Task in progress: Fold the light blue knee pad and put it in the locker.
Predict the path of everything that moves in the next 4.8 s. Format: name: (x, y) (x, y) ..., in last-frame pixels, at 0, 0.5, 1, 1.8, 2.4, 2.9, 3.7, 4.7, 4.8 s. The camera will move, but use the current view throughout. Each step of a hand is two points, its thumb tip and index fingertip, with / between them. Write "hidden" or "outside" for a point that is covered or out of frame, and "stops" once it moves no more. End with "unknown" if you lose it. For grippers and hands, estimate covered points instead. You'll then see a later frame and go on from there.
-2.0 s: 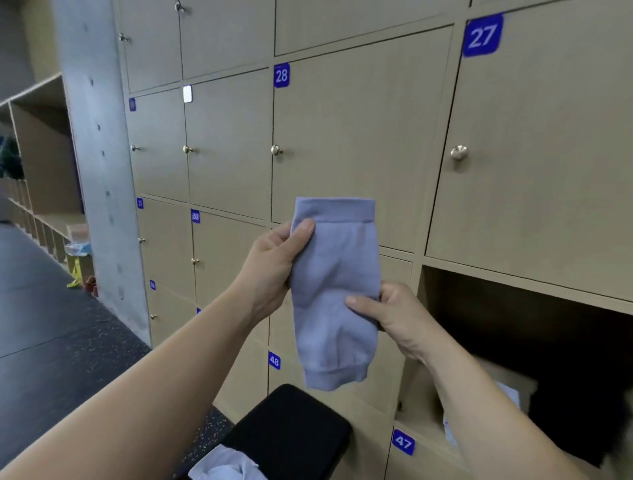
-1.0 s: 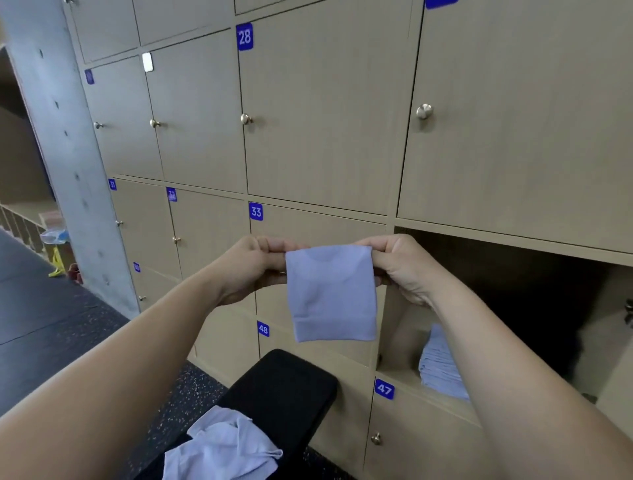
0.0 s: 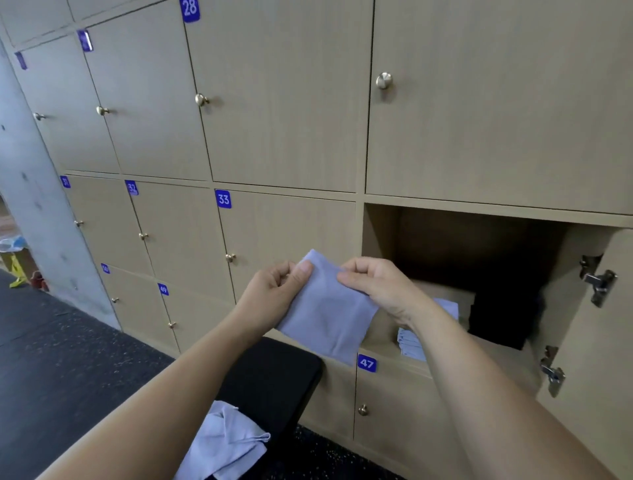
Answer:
light blue knee pad: (327, 308) (346, 311) (381, 322) (430, 310) (431, 318) (433, 319) (433, 310) stops
left hand: (313, 260)/(302, 290) (327, 268)/(318, 300) (354, 285)/(376, 305) (411, 293)/(409, 305) (414, 298)/(409, 309) (428, 306)/(421, 292) (415, 297)/(406, 282) (198, 401)/(187, 377) (184, 418)/(175, 393)
right hand: (335, 276)/(339, 284) (372, 275)/(361, 295) (418, 294)/(402, 317) (456, 306)/(454, 312) (451, 309)/(454, 316) (437, 310)/(445, 298) (446, 301)/(450, 286) (272, 390)/(273, 367) (262, 403)/(262, 382)

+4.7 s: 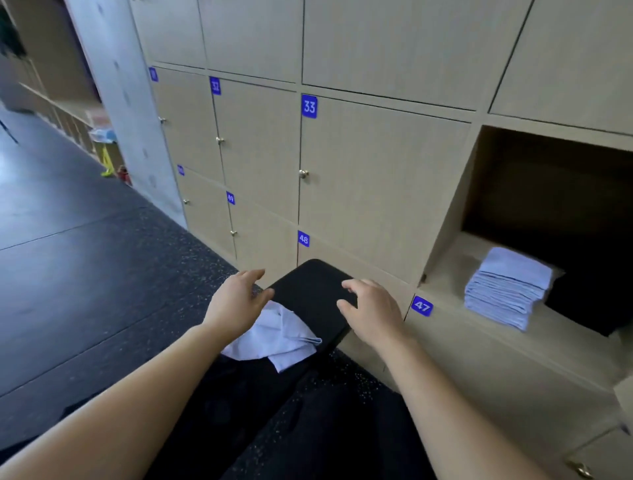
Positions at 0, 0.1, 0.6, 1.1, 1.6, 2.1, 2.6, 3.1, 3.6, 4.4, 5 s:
light blue knee pad: (282, 329) (282, 329) (282, 329) (281, 318) (289, 285) (305, 226) (350, 158) (364, 135) (359, 177) (394, 233) (450, 246)
left hand: (271, 288)/(261, 267) (256, 300)/(248, 279) (272, 332)/(274, 313) (282, 339)/(287, 334) (278, 277)/(280, 275) (284, 174)/(285, 187) (324, 68)/(327, 90) (324, 110)/(338, 102) (307, 142)/(331, 146) (408, 169)/(379, 203) (415, 201)/(419, 225)
right hand: (341, 296)/(343, 278) (328, 306)/(328, 289) (315, 339)/(314, 334) (310, 336)/(309, 335) (317, 279)/(310, 278) (327, 174)/(325, 185) (350, 178)/(349, 173) (396, 108)/(372, 93) (397, 138)/(377, 132) (407, 178)/(408, 197) (468, 222)/(457, 233)

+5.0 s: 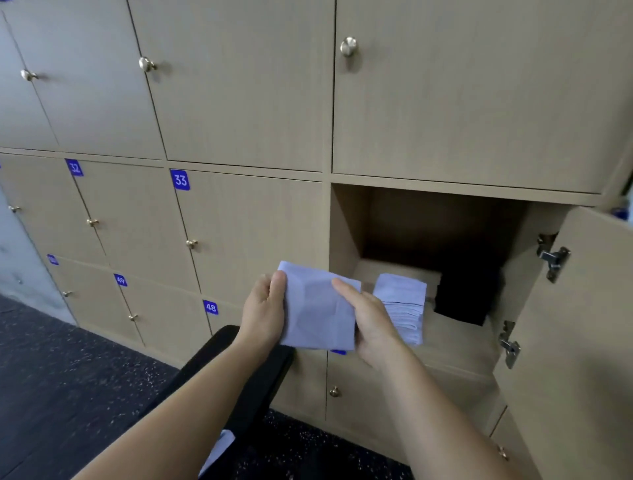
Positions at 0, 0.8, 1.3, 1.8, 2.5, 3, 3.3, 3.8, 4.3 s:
light blue knee pad: (318, 308) (384, 340) (405, 280) (402, 287) (401, 296) (400, 290) (405, 286) stops
left hand: (280, 270)/(290, 291) (363, 335)/(362, 345) (387, 275)/(381, 277) (384, 277)/(379, 276) (393, 285)/(390, 275) (393, 279)/(387, 268) (382, 267)/(375, 251) (289, 310)/(281, 290) (141, 407)/(135, 386)
right hand: (329, 280)/(327, 289) (411, 326)/(413, 341) (422, 275)/(427, 283) (425, 280)/(430, 274) (413, 287)/(418, 280) (413, 282)/(417, 276) (415, 272)/(423, 255) (342, 310)/(347, 285) (229, 391)/(231, 369)

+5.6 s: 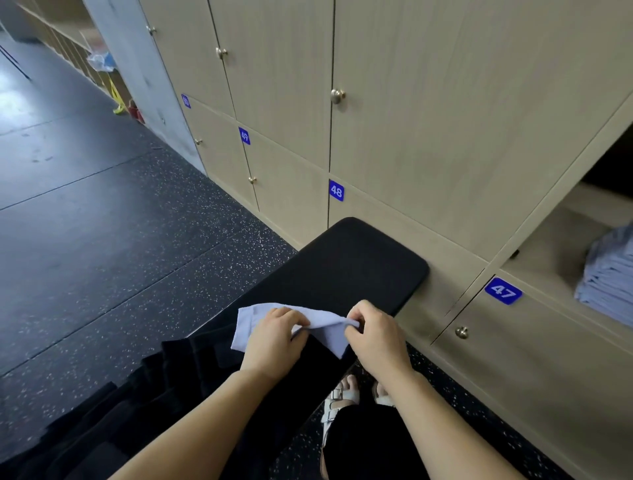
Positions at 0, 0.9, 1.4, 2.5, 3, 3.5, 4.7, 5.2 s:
light blue knee pad: (302, 325) (487, 198) outside outside outside outside outside outside
left hand: (303, 327)/(308, 322) outside unknown
right hand: (354, 327)/(353, 325) outside unknown

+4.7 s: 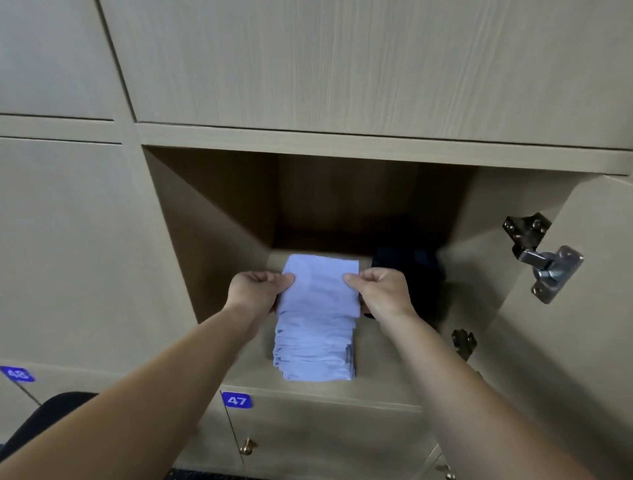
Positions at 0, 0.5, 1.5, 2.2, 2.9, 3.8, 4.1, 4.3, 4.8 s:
light blue knee pad: (319, 286) (319, 301) (319, 311) (316, 321) (319, 297) (332, 263) (337, 251) (343, 248) (350, 248)
stack of folded light blue knee pads: (315, 346) (315, 346) (315, 346) (315, 346) (306, 340) (325, 297) (329, 284) (336, 280) (340, 279)
left hand: (294, 276)/(287, 288) (295, 287)/(287, 276) (310, 300)/(304, 280) (283, 375)/(261, 335) (309, 379)/(262, 336) (330, 336)/(294, 296) (332, 321)/(301, 281) (335, 317)/(308, 274) (336, 316)/(316, 274)
right hand: (341, 277)/(353, 293) (340, 287)/(347, 273) (329, 300)/(335, 282) (343, 375)/(354, 320) (330, 376)/(326, 309) (342, 321)/(336, 277) (341, 281)/(332, 247) (350, 285)/(345, 252) (352, 286)/(349, 248)

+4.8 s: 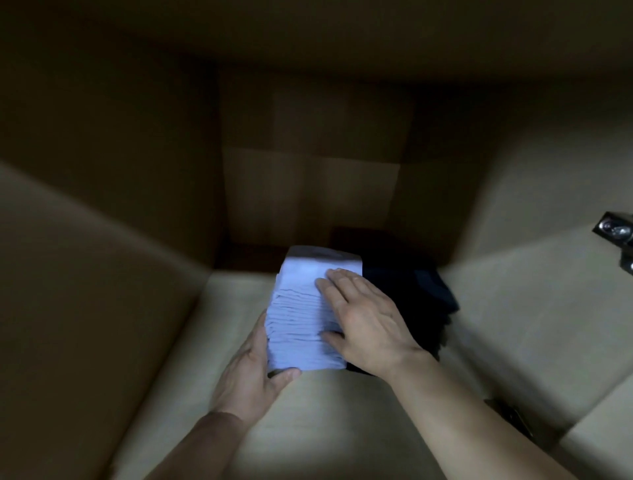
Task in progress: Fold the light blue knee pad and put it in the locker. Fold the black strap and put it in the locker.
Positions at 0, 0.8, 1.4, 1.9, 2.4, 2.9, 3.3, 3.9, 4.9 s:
left hand: (298, 371)/(269, 307) outside/(12, 434) unknown
right hand: (322, 328)/(318, 270) (265, 375)/(273, 297) unknown

